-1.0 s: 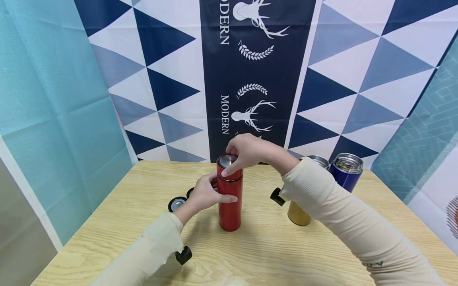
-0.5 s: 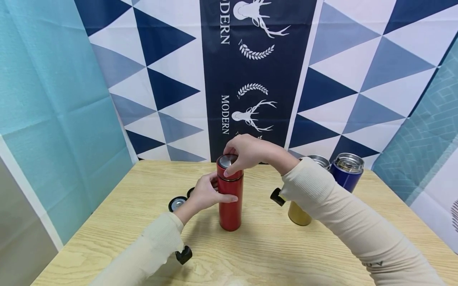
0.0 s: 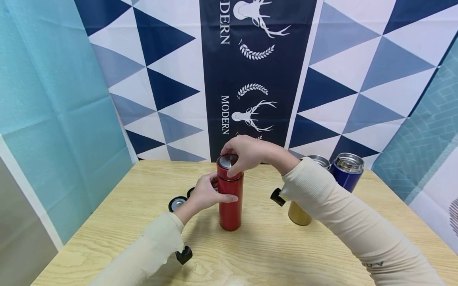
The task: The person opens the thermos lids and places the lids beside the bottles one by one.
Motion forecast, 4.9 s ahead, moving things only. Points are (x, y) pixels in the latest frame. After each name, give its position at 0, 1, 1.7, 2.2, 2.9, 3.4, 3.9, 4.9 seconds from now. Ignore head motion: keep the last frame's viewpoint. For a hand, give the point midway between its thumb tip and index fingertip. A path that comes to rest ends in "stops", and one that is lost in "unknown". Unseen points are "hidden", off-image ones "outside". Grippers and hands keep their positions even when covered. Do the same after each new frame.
red thermos lid: (229, 166) (229, 166) (232, 169) (231, 169) (232, 168) (232, 164) (250, 145) hidden
right hand: (233, 166) (235, 166) (237, 168) (238, 166) (243, 169) (244, 164) (260, 144) unknown

